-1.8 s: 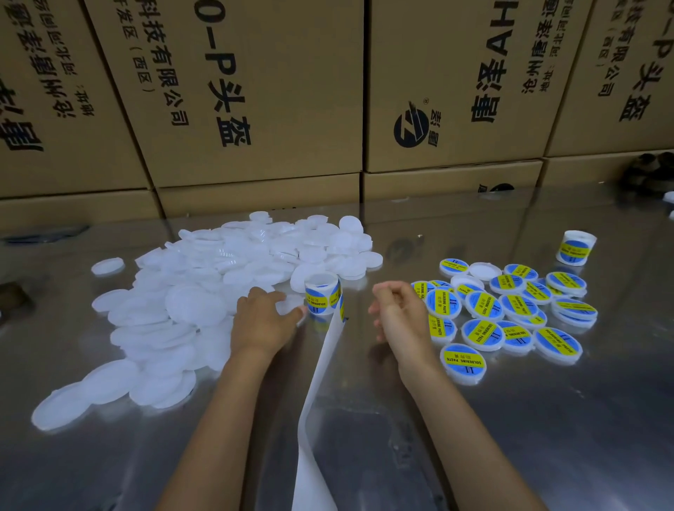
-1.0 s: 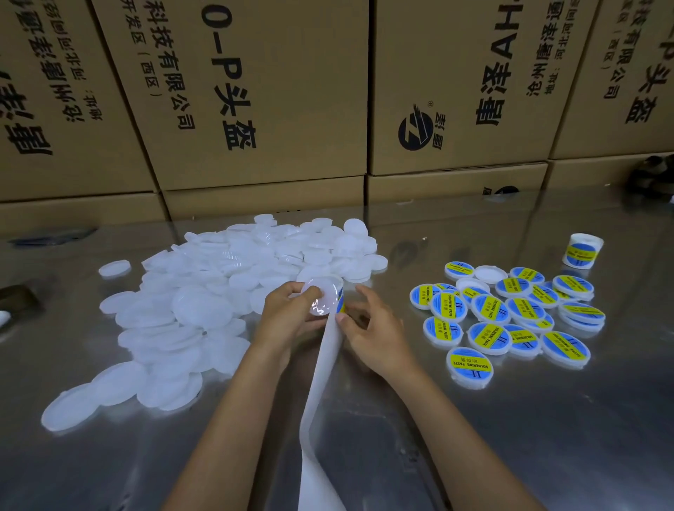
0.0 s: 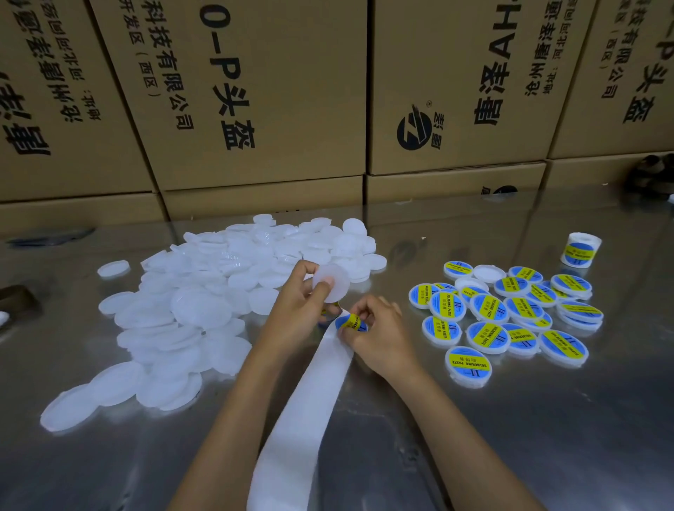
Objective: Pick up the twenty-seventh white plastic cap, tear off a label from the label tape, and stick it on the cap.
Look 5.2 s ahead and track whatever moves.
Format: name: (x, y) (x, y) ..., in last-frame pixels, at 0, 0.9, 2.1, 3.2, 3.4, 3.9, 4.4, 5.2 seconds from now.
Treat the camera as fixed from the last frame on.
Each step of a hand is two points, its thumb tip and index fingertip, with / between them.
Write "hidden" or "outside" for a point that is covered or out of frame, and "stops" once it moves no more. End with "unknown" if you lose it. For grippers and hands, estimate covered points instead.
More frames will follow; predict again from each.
white plastic cap: (330, 282) (328, 287) (361, 289) (357, 283) (361, 283) (365, 293) (358, 293) (352, 285)
round blue and yellow label: (351, 323) (379, 303) (367, 288) (359, 282) (361, 282) (365, 293) (358, 293) (352, 285)
left hand: (326, 277)/(328, 276) (328, 281)/(325, 284) (341, 289)/(366, 266) (342, 283)/(358, 260) (342, 278)/(361, 259) (372, 299)/(365, 274) (349, 269)/(349, 278) (347, 273)/(333, 279)
right hand: (346, 326)/(351, 320) (379, 300)/(378, 303) (357, 292)/(371, 279) (350, 289)/(377, 260) (352, 285)/(366, 300) (386, 273)/(385, 315) (361, 284)/(360, 306) (354, 284)/(351, 311)

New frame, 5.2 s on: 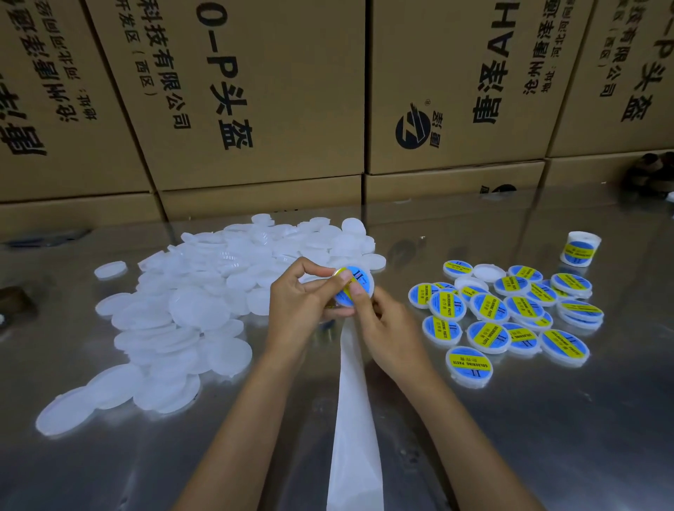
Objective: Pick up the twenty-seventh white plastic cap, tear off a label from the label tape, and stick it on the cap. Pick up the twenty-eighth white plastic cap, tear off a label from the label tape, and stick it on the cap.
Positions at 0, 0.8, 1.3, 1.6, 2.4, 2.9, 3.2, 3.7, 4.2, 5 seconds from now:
label roll with white backing tape: (326, 316) (326, 316) (326, 316) (326, 316) (326, 316) (326, 316) (323, 300) (367, 299) (378, 300) (368, 300)
white plastic cap: (352, 286) (360, 290) (346, 288) (356, 290) (349, 289) (432, 285) (453, 304) stops
round blue and yellow label: (352, 286) (360, 290) (346, 288) (356, 290) (349, 289) (432, 284) (453, 303) stops
white plastic cap: (281, 321) (281, 321) (281, 321) (281, 321) (281, 321) (281, 321) (281, 321) (281, 321) (287, 322) (327, 294)
left hand: (347, 273)/(333, 279) (363, 296)/(355, 272) (338, 271)/(337, 271) (351, 278)/(349, 267) (339, 273)/(348, 267) (299, 287)/(315, 277) (302, 291)/(310, 287) (347, 299)/(358, 293) (289, 314)/(271, 301) (325, 295)/(329, 271)
right hand: (354, 284)/(350, 311) (378, 271)/(358, 298) (341, 293)/(358, 308) (376, 281)/(380, 317) (350, 290)/(359, 325) (428, 288)/(420, 302) (418, 296)/(411, 296) (370, 312)/(367, 289) (377, 307)/(390, 293) (366, 318)/(383, 298)

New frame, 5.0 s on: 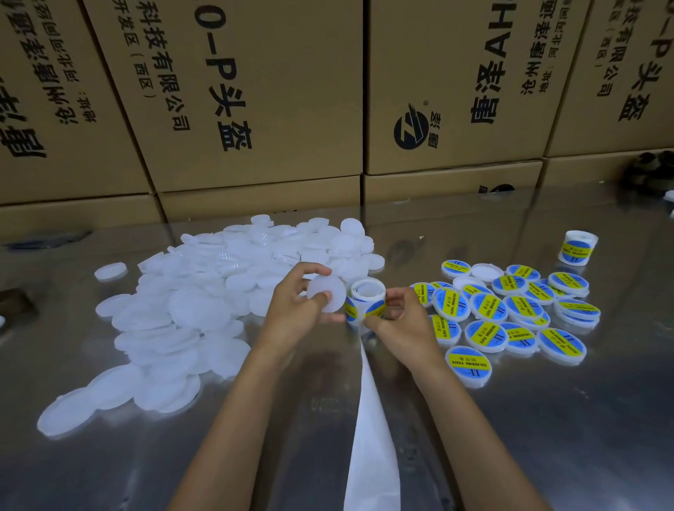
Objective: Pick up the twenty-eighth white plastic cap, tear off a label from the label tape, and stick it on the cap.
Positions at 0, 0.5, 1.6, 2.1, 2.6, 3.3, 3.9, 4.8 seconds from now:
label roll with white backing tape: (366, 300) (356, 303) (354, 307) (354, 304) (351, 314) stops
white plastic cap: (325, 294) (337, 293) (333, 283) (331, 278) (347, 280) (360, 285) (341, 282) (361, 287)
round blue and yellow label: (375, 310) (365, 315) (355, 334) (392, 294) (367, 283) (365, 285) (344, 282) (363, 287)
left hand: (324, 295)/(328, 272) (349, 299)/(356, 287) (351, 304)/(349, 309) (346, 289)/(354, 293) (333, 285)/(354, 256) (350, 289)/(371, 259) (334, 288)/(359, 259) (347, 282)/(368, 261)
right hand: (364, 318)/(382, 298) (357, 315)/(371, 304) (353, 349)/(360, 338) (392, 300)/(398, 296) (366, 284)/(381, 280) (362, 285)/(379, 284) (368, 283)/(348, 282) (344, 290)/(381, 286)

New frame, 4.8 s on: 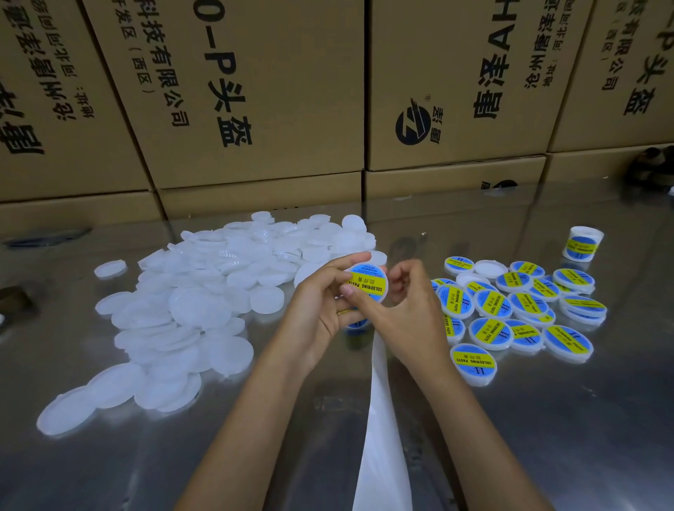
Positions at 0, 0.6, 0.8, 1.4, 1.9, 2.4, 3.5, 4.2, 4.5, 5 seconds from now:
white plastic cap: (364, 283) (368, 289) (368, 281) (363, 273) (366, 281) (362, 287) (367, 299) (361, 289) stops
round blue and yellow label: (365, 283) (368, 288) (368, 281) (363, 273) (366, 281) (362, 287) (367, 299) (361, 289) stops
left hand: (349, 279)/(371, 258) (357, 278)/(370, 267) (357, 278)/(355, 265) (355, 267)/(355, 280) (363, 284)/(363, 258) (357, 274)/(360, 265) (368, 282)/(358, 281) (353, 269)/(351, 274) (352, 271)/(353, 274) (355, 277)/(348, 275)
right hand: (347, 287)/(384, 282) (389, 265)/(379, 308) (379, 264)/(373, 301) (384, 271)/(380, 302) (372, 275)/(389, 304) (378, 270)/(380, 308) (383, 272)/(381, 312) (377, 276)/(363, 294) (379, 276)/(363, 294) (364, 279)/(374, 309)

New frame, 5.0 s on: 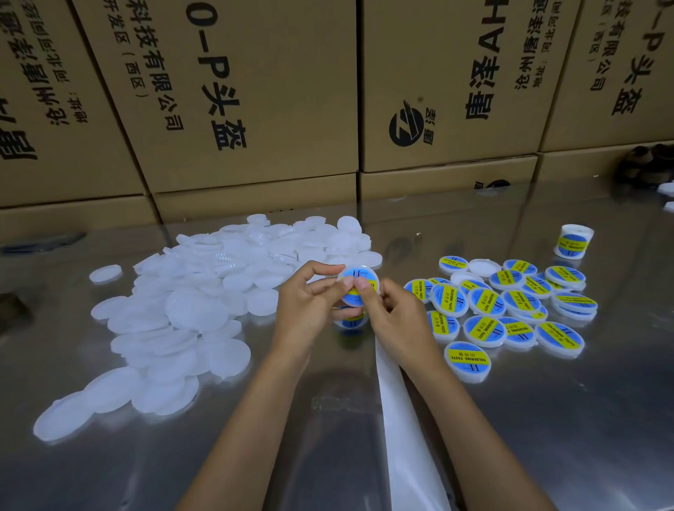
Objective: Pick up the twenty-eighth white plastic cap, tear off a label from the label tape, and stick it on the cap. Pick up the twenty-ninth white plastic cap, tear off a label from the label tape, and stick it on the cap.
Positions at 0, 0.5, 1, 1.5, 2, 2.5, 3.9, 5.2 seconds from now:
label roll with white backing tape: (350, 313) (350, 313) (353, 300) (362, 303) (362, 303) (362, 303) (344, 293) (342, 295)
white plastic cap: (358, 286) (382, 273) (451, 294) stops
round blue and yellow label: (358, 286) (382, 273) (451, 293) stops
white plastic cap: (262, 301) (262, 301) (262, 301) (266, 300) (321, 271) (347, 289) hidden hidden
left hand: (350, 278)/(343, 276) (339, 267)/(344, 257) (351, 309)/(350, 290) (274, 310)/(269, 300) (298, 272)/(308, 267) (343, 275)/(353, 281) (345, 308)/(348, 309) (347, 304)/(350, 316)
right hand: (359, 279)/(369, 309) (390, 268)/(383, 302) (436, 290)/(423, 286) (416, 294)/(408, 285) (372, 279)/(374, 274) (378, 276)/(365, 275) (341, 330)/(354, 305) (336, 331)/(351, 326)

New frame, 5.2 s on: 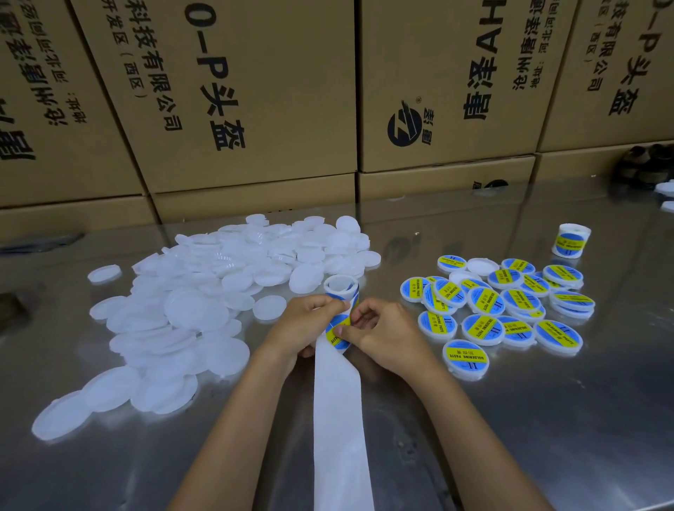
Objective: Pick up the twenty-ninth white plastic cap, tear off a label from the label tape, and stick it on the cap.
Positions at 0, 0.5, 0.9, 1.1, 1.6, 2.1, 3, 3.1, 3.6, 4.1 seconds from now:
label roll with white backing tape: (341, 294) (339, 294) (340, 294) (340, 294) (338, 294) (338, 295) (340, 309) stops
white plastic cap: hidden hidden hidden hidden hidden (325, 345) (334, 281) (343, 281) (357, 284) (361, 284)
round blue and yellow label: (353, 306) (351, 306) (349, 308) (349, 308) (349, 303) (367, 301) (359, 285) (362, 283) stops
left hand: (346, 303)/(349, 315) (344, 302)/(347, 312) (351, 298)/(347, 329) (347, 300)/(348, 326) (336, 303)/(339, 316) (338, 293)/(336, 315) (333, 290)/(330, 266) (342, 291)/(344, 261) (348, 286)/(356, 258) (358, 285)/(362, 258)
right hand: (335, 330)/(350, 325) (336, 330)/(356, 324) (334, 326)/(355, 323) (336, 328)/(360, 325) (347, 327)/(348, 328) (374, 306)/(376, 303) (357, 287)/(369, 280) (357, 285)/(372, 279) (356, 285)/(375, 277) (359, 284)/(377, 276)

